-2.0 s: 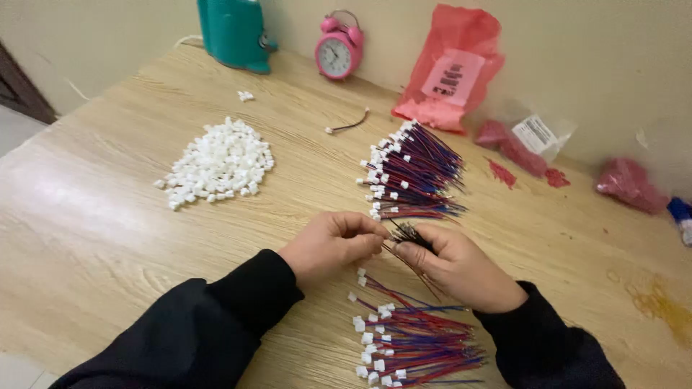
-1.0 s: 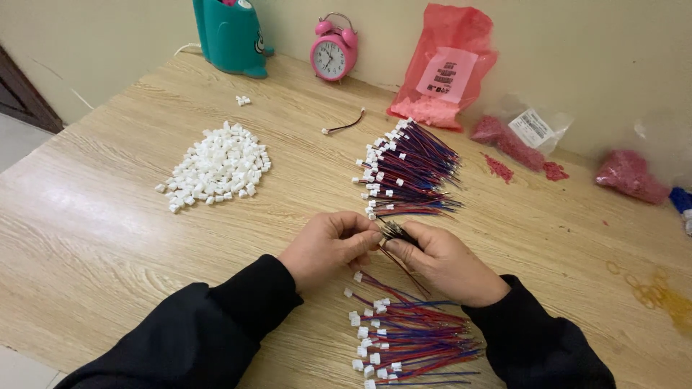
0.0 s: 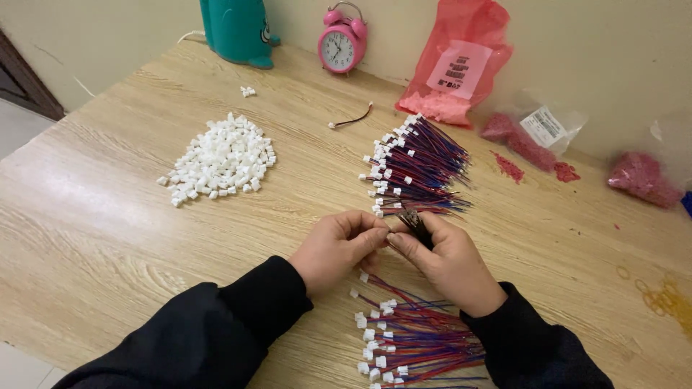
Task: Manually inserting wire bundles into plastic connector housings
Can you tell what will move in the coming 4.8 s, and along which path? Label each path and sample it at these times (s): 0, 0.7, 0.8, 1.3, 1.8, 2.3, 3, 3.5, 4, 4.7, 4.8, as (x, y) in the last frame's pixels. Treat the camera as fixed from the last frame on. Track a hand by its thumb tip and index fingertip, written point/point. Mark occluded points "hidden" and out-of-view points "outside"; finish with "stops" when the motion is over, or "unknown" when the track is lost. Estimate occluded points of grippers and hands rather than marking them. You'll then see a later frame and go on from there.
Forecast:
bundle of black wires: (417, 228) (418, 229) (418, 227) (415, 227) (417, 227) (416, 229) (448, 206) (442, 208) (420, 233) stops
white connector with red and blue wires: (409, 258) (401, 249) (405, 250) (411, 260) (417, 261) (416, 262) (413, 238) (403, 228) stops
white connector with red and blue wires: hidden hidden hidden hidden hidden hidden (394, 286) (394, 288) (401, 273) (404, 259) (406, 257)
left hand: (387, 233)/(389, 233) (376, 224)/(382, 224) (376, 223)/(382, 225) (380, 223)/(386, 226) (379, 220)/(385, 227) (382, 223)/(385, 226) (382, 211)/(382, 213) (364, 278)/(375, 271) (372, 260)/(375, 255) (383, 242)/(385, 239) (384, 241)/(386, 238)
right hand: (393, 234)/(389, 227) (401, 236)/(400, 232) (399, 237)/(398, 233) (395, 234)/(395, 236) (399, 227)/(397, 231) (396, 230)/(397, 233) (432, 206)/(428, 209) (430, 217)/(419, 213) (397, 230)/(403, 250) (394, 230)/(397, 244) (395, 227)/(398, 240)

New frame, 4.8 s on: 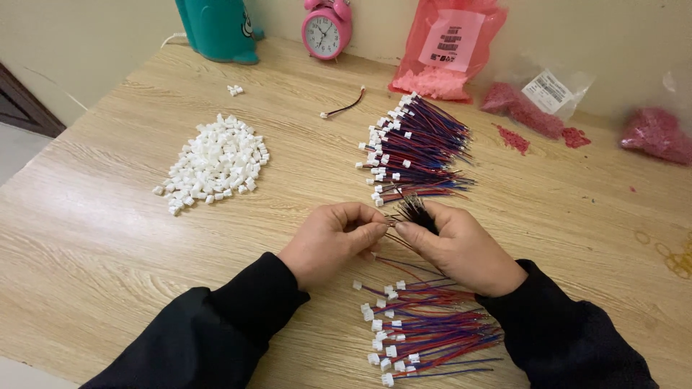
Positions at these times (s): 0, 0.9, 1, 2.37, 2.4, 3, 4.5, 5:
white connector with red and blue wires: (405, 245) (400, 232) (401, 233) (391, 221) stops
white connector with red and blue wires: (404, 265) (404, 265) (404, 265) (408, 269) (408, 269) (409, 253) (402, 229) (402, 229)
left hand: (383, 231)/(385, 226) (378, 222)/(383, 211) (378, 222)/(383, 211) (377, 264)/(377, 255) (378, 264)/(376, 255) (386, 232)/(387, 228) (377, 222)/(383, 213) (377, 222)/(384, 214)
right hand: (390, 216)/(394, 228) (398, 220)/(397, 217) (396, 220)/(395, 216) (405, 213)/(408, 232) (403, 216)/(407, 235) (392, 228)/(398, 242) (398, 220)/(395, 221) (397, 224)/(398, 226)

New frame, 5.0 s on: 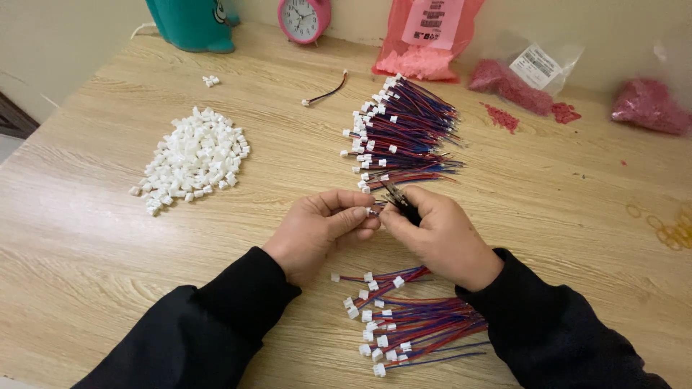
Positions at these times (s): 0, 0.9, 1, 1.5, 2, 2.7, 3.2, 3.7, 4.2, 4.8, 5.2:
bundle of black wires: (403, 205) (402, 205) (402, 203) (403, 205) (396, 205) (435, 205) (437, 197) (416, 210) (422, 206) (429, 187) (429, 198)
white connector with red and blue wires: (389, 217) (388, 216) (388, 215) (390, 215) (389, 220) (401, 230) hidden hidden hidden hidden hidden
white connector with red and blue wires: hidden hidden hidden hidden hidden hidden (417, 289) (436, 288) (426, 261) (408, 235) (435, 277)
left hand: (364, 211)/(372, 202) (362, 207)/(367, 199) (361, 206)/(365, 198) (363, 208)/(367, 197) (370, 211)/(372, 200) (414, 295)/(402, 268) (391, 306)/(391, 293) (414, 311)/(416, 295) (413, 255)/(419, 246) (416, 294)/(423, 290) (406, 246)/(416, 236)
right hand: (385, 212)/(386, 214) (379, 204)/(380, 206) (381, 203)/(380, 206) (383, 202)/(385, 207) (377, 203)/(379, 212) (422, 201)/(418, 212) (431, 208)/(432, 206) (410, 220)/(415, 220) (408, 209)/(414, 214) (404, 192)/(408, 182) (404, 218)/(431, 221)

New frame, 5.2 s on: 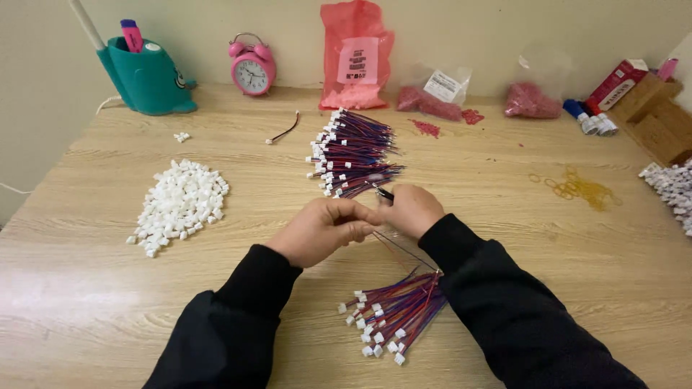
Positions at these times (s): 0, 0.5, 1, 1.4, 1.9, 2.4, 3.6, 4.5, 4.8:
bundle of black wires: (385, 194) (390, 174) (386, 203) (384, 207) (387, 196) (392, 192) (393, 195) (478, 160) (487, 196)
white connector with red and blue wires: (400, 247) (389, 229) (385, 234) (389, 238) (385, 222) (377, 212) (381, 213) (374, 206) (369, 214)
left hand: (373, 230)/(380, 221) (358, 209)/(360, 198) (360, 202)/(359, 197) (361, 205)/(359, 202) (359, 205)/(361, 204) (355, 204)/(360, 196) (357, 207)/(361, 199) (343, 202)/(344, 193) (355, 246)/(363, 224)
right hand: (369, 213)/(390, 213) (385, 182)/(383, 190) (374, 208)/(367, 210) (365, 212)/(360, 215) (370, 199)/(365, 198) (373, 200)/(372, 201) (376, 200)/(372, 201) (463, 151)/(450, 161) (475, 185)/(464, 193)

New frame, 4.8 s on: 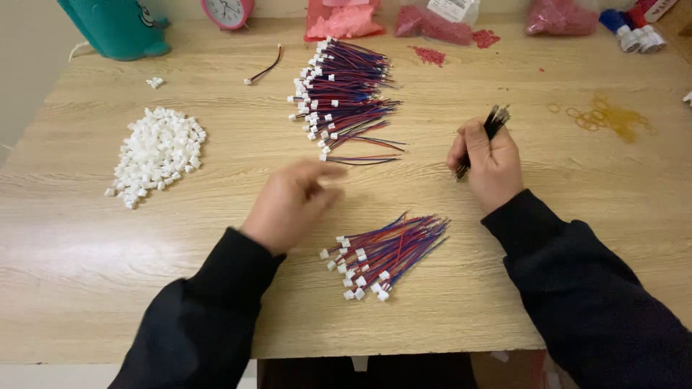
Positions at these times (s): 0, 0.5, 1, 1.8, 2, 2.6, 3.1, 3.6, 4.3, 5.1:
bundle of black wires: (487, 132) (370, 193) (374, 169) (367, 146) (371, 144) (372, 150) (366, 153) (368, 151) (387, 224) (386, 165)
white connector with red and blue wires: hidden (364, 242) (369, 207) (374, 179) (370, 176) (362, 164) (363, 171) (364, 174) (357, 159) (357, 159)
white connector with red and blue wires: hidden hidden hidden hidden hidden hidden hidden hidden (360, 238) (368, 170)
left hand: (337, 195)/(344, 171) (349, 253)/(349, 241) (340, 208)/(347, 197) (346, 163)/(347, 162) (343, 163)/(348, 161) (336, 163)/(346, 155) (344, 168)/(348, 159) (345, 167)/(351, 158) (351, 241)/(351, 220) (354, 176)/(360, 167)
right hand: (473, 120)/(460, 131) (358, 197)/(361, 203) (372, 175)/(375, 189) (348, 154)/(345, 155) (348, 154)/(347, 154) (358, 159)/(362, 164) (347, 159)/(349, 157) (356, 160)/(357, 163) (378, 242)/(374, 233) (370, 168)/(367, 177)

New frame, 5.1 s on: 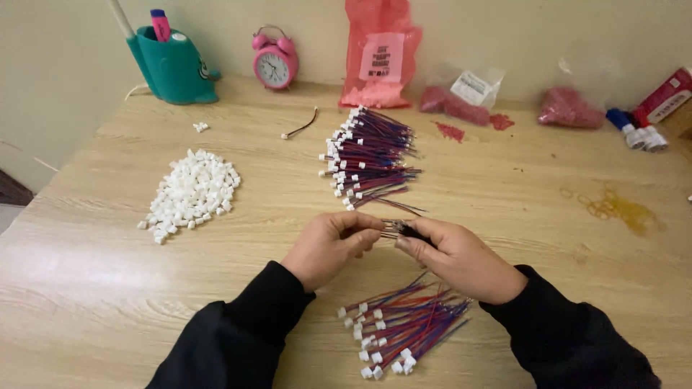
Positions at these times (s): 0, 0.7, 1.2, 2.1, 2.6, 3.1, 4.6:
bundle of black wires: (412, 232) (405, 217) (401, 220) (480, 179) (464, 222) (413, 218) (407, 218)
white connector with red and blue wires: hidden hidden hidden (374, 301) (383, 300) (386, 257) (386, 233)
left hand: (377, 236)/(383, 228) (366, 226)/(371, 223) (370, 230)/(372, 214) (351, 228)/(357, 219) (351, 311)/(352, 302) (362, 235)/(371, 225) (370, 232)/(373, 217)
right hand: (397, 234)/(392, 241) (396, 222)/(394, 224) (388, 228)/(392, 228) (460, 177)/(450, 187) (457, 210)/(446, 215) (392, 222)/(391, 222) (392, 230)/(392, 227)

